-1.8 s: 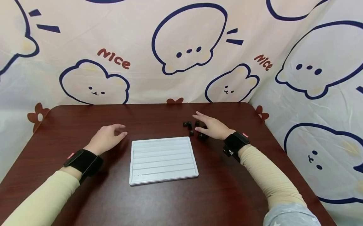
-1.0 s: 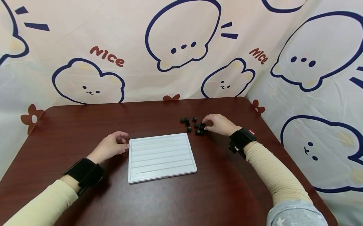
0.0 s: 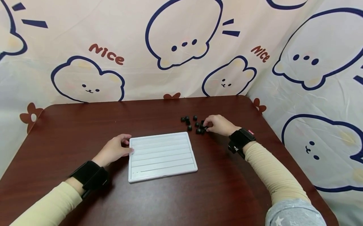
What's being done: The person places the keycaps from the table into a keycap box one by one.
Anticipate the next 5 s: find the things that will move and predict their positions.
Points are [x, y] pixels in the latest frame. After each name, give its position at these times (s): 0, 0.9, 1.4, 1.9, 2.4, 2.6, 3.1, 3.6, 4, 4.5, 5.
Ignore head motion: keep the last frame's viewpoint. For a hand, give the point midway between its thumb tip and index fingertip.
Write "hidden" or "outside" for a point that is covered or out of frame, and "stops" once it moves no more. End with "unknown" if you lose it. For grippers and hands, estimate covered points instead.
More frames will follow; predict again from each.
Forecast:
black keycap: [205, 127] [205, 128] [205, 127] [204, 127] [197, 128] [192, 129] [187, 132] [178, 133] [173, 133] [166, 135] [159, 139]
right hand: [211, 129] [210, 129] [211, 128] [210, 127] [202, 129] [197, 131] [191, 135] [183, 135] [178, 135] [171, 137] [164, 141]

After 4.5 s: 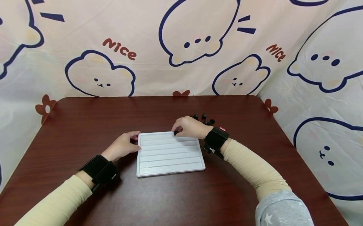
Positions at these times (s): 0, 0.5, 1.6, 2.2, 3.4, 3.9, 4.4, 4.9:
black keycap: [175, 133] [168, 136] [154, 142] [149, 142] [143, 142] stops
right hand: [180, 135] [173, 138] [159, 143] [154, 143] [149, 143] stops

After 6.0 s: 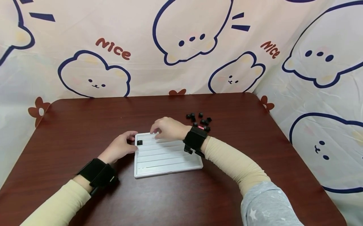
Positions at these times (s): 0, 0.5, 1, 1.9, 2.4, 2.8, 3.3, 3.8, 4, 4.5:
right hand: [159, 137] [181, 127] [194, 124] [197, 125] stops

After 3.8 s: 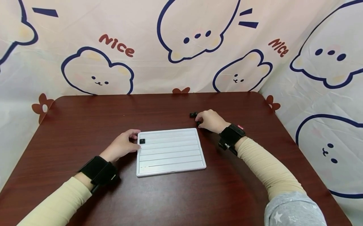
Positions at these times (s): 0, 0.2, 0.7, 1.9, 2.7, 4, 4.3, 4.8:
black keycap: [199, 123] [199, 123] [198, 123] [183, 130] [175, 134] [161, 136] [158, 137] [153, 138]
right hand: [203, 124] [203, 124] [203, 124] [188, 133] [179, 136] [166, 139] [163, 139] [158, 140]

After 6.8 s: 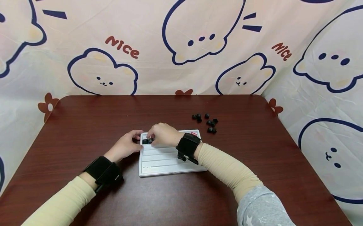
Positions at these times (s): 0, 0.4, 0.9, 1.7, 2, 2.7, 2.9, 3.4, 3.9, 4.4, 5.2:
black keycap: [210, 130] [210, 130] [210, 130] [210, 130] [210, 130] [210, 130] [210, 128] [209, 129] [207, 128] [204, 128] [189, 133]
right hand: [155, 143] [158, 139] [175, 134] [211, 129] [214, 130] [214, 130] [214, 130] [214, 130] [213, 129] [209, 131] [194, 135]

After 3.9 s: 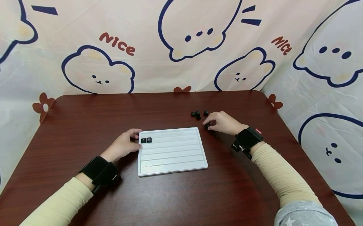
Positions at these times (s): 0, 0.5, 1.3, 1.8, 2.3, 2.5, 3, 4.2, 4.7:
black keycap: [206, 126] [203, 126] [187, 131] [178, 133] [172, 134] [170, 135] [164, 137] [155, 139] [155, 139]
right hand: [212, 127] [208, 128] [192, 133] [184, 135] [177, 137] [175, 137] [170, 139] [161, 141] [160, 141]

